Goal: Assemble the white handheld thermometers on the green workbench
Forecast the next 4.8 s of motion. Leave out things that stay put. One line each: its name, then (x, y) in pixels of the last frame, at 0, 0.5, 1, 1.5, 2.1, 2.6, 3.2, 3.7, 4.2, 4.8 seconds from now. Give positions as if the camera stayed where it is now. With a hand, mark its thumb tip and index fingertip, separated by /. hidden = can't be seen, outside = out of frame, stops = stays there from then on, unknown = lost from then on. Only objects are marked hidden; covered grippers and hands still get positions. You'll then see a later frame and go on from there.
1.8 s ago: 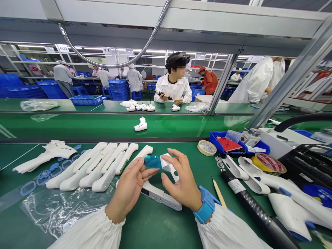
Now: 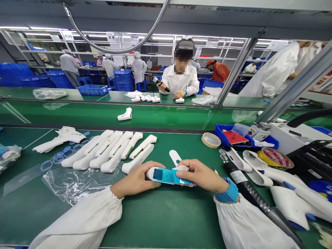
left hand: (160, 184)/(166, 169) (161, 185)/(166, 169) (161, 183)/(165, 168) (161, 182)/(165, 167) (160, 182)/(164, 167) (160, 183)/(164, 168) (158, 182)/(165, 168) (158, 181)/(166, 168) (159, 174)/(166, 168) (159, 172)/(166, 167)
right hand: (176, 172)/(179, 177) (171, 174)/(175, 180) stops

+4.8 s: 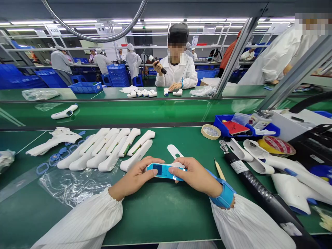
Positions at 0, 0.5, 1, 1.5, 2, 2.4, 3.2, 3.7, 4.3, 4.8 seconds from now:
left hand: (158, 168)/(165, 163) (158, 169)/(165, 164) (166, 179)/(168, 165) (164, 176)/(165, 164) (162, 176)/(162, 163) (162, 176)/(163, 163) (164, 177)/(166, 165) (164, 183)/(164, 160) stops
right hand: (169, 168)/(173, 174) (169, 167)/(173, 173) (169, 168)/(175, 173) (185, 157)/(191, 171) (297, 162)/(285, 159) (254, 158)/(256, 146) (187, 164)/(190, 168) (186, 164)/(188, 169) stops

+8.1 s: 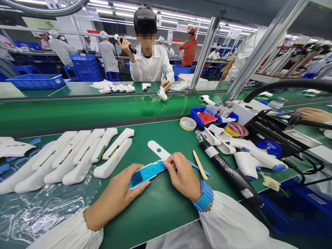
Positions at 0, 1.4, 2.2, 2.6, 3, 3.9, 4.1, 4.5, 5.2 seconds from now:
left hand: (147, 180)/(146, 170) (144, 178)/(151, 163) (144, 179)/(150, 167) (144, 179)/(151, 164) (144, 179)/(151, 164) (144, 179)/(150, 166) (144, 178)/(150, 163) stops
right hand: (167, 161)/(167, 167) (168, 167)/(169, 172) (173, 162)/(174, 168) (168, 158)/(169, 162) (167, 157)/(167, 161) (166, 157)/(168, 161) (167, 157)/(168, 162) (166, 157)/(167, 161) (164, 155)/(165, 156)

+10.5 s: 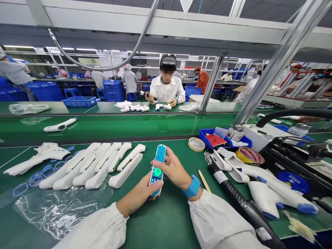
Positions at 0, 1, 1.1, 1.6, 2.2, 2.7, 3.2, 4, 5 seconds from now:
white handheld thermometer: (157, 171) (154, 168) (151, 167) (154, 172) (160, 178) (160, 177) (161, 174) (160, 174) (151, 172)
blue protective film: (158, 169) (154, 167) (151, 165) (154, 170) (160, 176) (160, 175) (162, 172) (160, 172) (150, 170)
left hand: (163, 179)/(162, 183) (153, 166)/(159, 168) (151, 163)/(158, 166) (155, 168)/(159, 177) (160, 172)/(160, 184) (164, 177)/(162, 183) (166, 187)/(163, 185) (160, 175)/(161, 180) (139, 155)/(145, 165)
right hand: (153, 162)/(158, 148) (156, 157)/(153, 151) (153, 160)/(150, 154) (155, 156)/(157, 151) (165, 147)/(161, 151) (165, 146)/(163, 152) (168, 145)/(164, 151) (170, 146)/(166, 151) (155, 167)/(157, 173)

